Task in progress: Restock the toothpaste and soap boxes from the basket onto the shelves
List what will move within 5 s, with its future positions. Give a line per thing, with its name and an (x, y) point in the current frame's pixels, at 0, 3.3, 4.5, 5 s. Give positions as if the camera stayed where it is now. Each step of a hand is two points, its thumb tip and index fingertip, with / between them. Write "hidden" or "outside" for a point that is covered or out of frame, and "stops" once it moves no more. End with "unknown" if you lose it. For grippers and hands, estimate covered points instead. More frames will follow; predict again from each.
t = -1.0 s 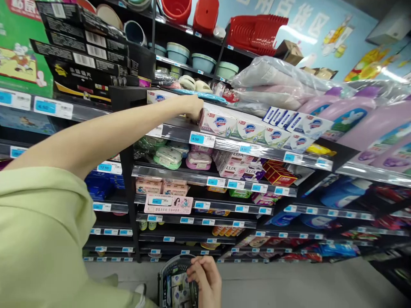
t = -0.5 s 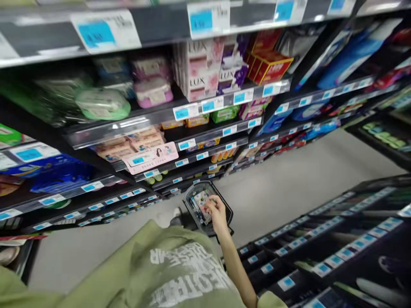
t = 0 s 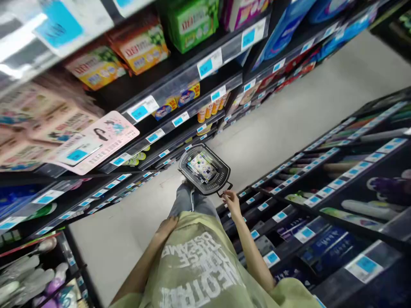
green Darlie toothpaste box: hidden (219, 166) (212, 191) (202, 184)
green Darlie toothpaste box: hidden hidden (188, 197) (177, 192)
right hand: (223, 193)/(225, 192) (219, 177)/(223, 172) (192, 200)/(204, 210) (182, 194)/(195, 205)

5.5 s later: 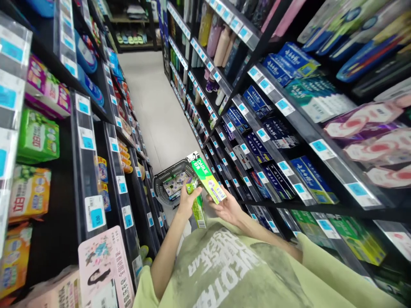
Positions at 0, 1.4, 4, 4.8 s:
green Darlie toothpaste box: (206, 177) outside outside hidden
green Darlie toothpaste box: (196, 205) outside hidden outside
left hand: (200, 187)/(194, 181) outside unknown
right hand: (218, 184)/(207, 190) outside outside outside

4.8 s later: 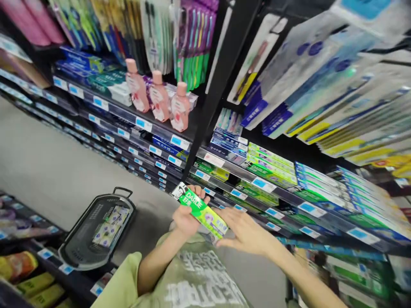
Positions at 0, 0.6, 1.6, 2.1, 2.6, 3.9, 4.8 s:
green Darlie toothpaste box: (200, 211) (197, 211) (202, 209) (202, 208) (200, 202) (285, 146) (270, 148)
left hand: (191, 207)/(190, 193) (186, 213)/(184, 199) (199, 205)/(198, 195) (200, 204)/(199, 196) (202, 204)/(194, 190) (195, 227)/(197, 226) unknown
right hand: (218, 247)/(212, 211) (223, 228)/(212, 206) (226, 199)/(227, 225) (224, 200)/(217, 221) (220, 216)/(217, 208) (297, 155)/(295, 144) (282, 151)/(272, 145)

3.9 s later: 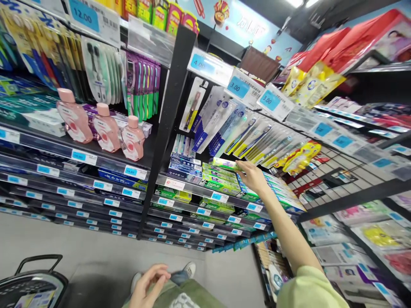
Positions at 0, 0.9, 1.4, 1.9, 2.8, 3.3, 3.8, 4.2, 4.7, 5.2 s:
green Darlie toothpaste box: (228, 164) (220, 167) (219, 167) (219, 167) hidden hidden hidden hidden hidden hidden
right hand: (237, 170)/(234, 162) (228, 168)/(221, 164) (230, 167)/(225, 162) (151, 266)/(134, 261) outside outside outside outside outside outside

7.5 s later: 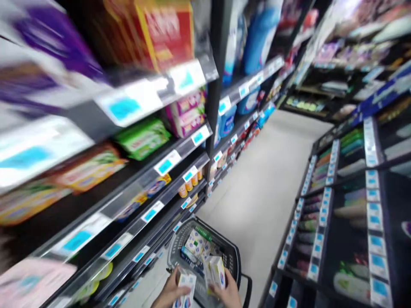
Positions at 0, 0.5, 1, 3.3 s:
pair of white and yellow soap boxes: (215, 273) outside hidden hidden
right hand: (213, 284)/(215, 268) outside unknown

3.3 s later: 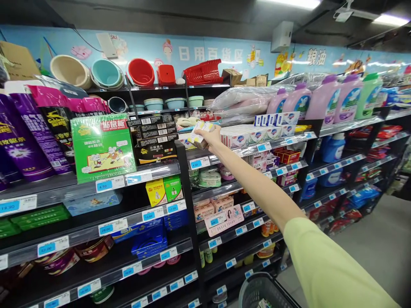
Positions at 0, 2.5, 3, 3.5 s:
pair of white and yellow soap boxes: (202, 134) (192, 140) hidden hidden
right hand: (194, 130)/(211, 123) (190, 142)/(195, 133) (205, 272)/(193, 290) outside

